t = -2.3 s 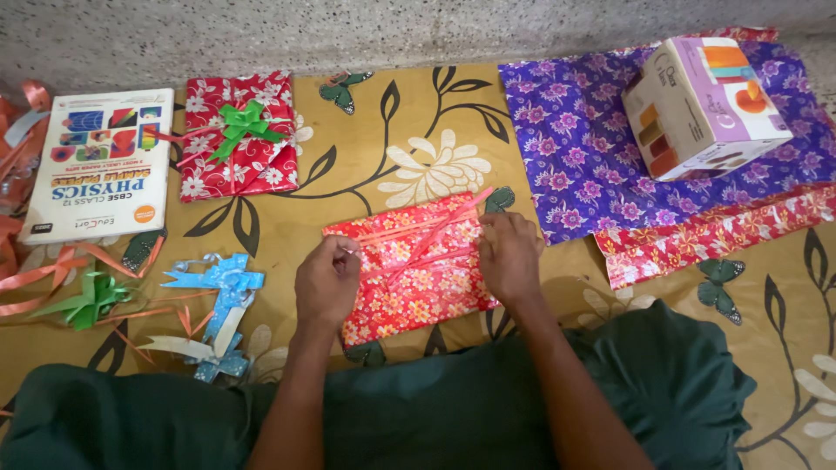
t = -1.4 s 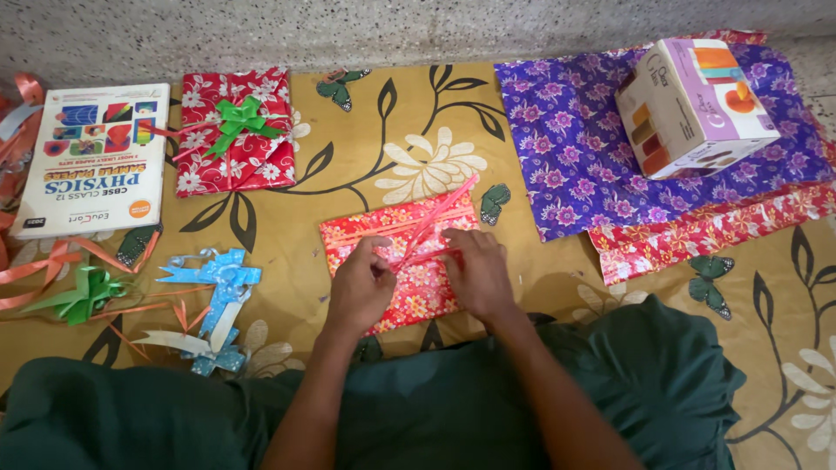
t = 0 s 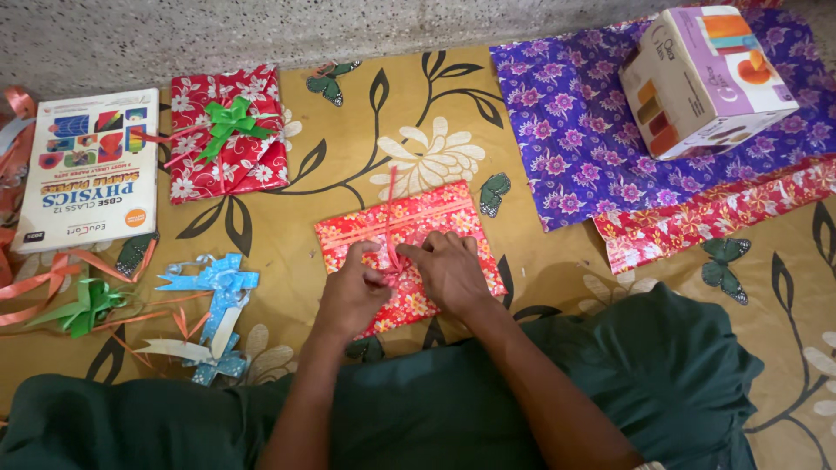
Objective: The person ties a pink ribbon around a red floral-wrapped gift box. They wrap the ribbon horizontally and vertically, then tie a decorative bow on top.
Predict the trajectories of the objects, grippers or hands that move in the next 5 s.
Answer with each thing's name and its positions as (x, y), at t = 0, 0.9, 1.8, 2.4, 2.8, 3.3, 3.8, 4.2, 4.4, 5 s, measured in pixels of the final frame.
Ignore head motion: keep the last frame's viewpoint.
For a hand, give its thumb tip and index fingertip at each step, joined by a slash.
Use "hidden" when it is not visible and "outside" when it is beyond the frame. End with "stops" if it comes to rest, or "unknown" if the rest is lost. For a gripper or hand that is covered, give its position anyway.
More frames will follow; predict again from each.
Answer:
left hand: (392, 290)/(375, 249) (380, 289)/(366, 257) (378, 296)/(385, 281) (390, 281)/(388, 272) (394, 286)/(392, 273) (386, 285)/(384, 278) (392, 288)/(390, 283) (391, 278)/(384, 290) (387, 274)/(384, 287) (359, 256)/(356, 246)
right hand: (423, 267)/(400, 248) (422, 263)/(416, 259) (420, 259)/(424, 256) (421, 259)/(424, 254) (422, 258)/(425, 253) (429, 254)/(435, 246) (435, 251)/(441, 245) (434, 251)/(437, 246) (434, 250)/(437, 246) (438, 252)/(436, 235)

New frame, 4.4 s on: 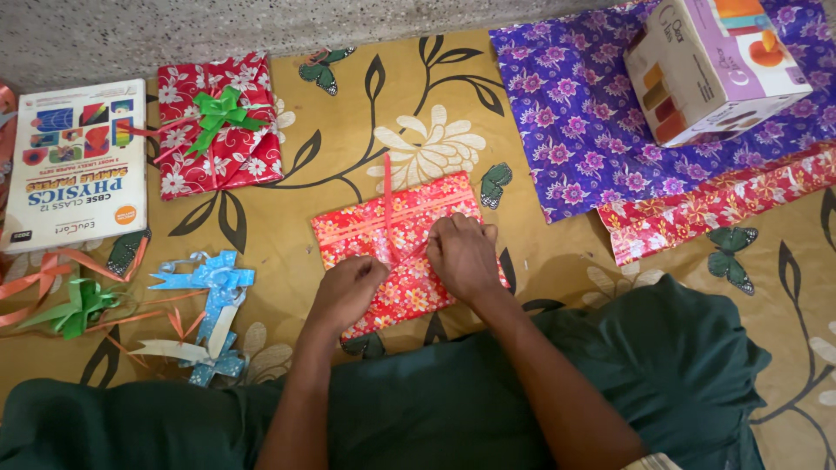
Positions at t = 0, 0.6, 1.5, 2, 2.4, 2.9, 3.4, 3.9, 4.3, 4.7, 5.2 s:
red and orange floral-wrapped gift: (408, 253) (405, 254) (407, 254) (413, 250) (414, 253) (420, 139) (412, 231) (426, 240) (420, 217) stops
pink ribbon: (392, 258) (393, 260) (393, 253) (391, 248) (391, 251) (379, 155) (426, 220) (428, 237) (416, 213) stops
left hand: (385, 267)/(381, 280) (355, 249)/(352, 239) (331, 269)/(317, 257) (329, 272)/(322, 260) (316, 265)/(320, 260) (348, 241)/(356, 236) (331, 235)/(354, 244) (375, 268)/(358, 253) (398, 273)/(370, 250) (390, 272)/(366, 242) (391, 269)/(375, 262)
right hand: (432, 242)/(435, 237) (436, 244)/(434, 226) (473, 241)/(491, 228) (481, 235)/(483, 225) (474, 229)/(469, 229) (460, 133)/(476, 113) (408, 310)/(402, 297) (465, 262)/(482, 232) (434, 273)/(442, 226) (422, 292)/(438, 239) (478, 249)/(506, 216)

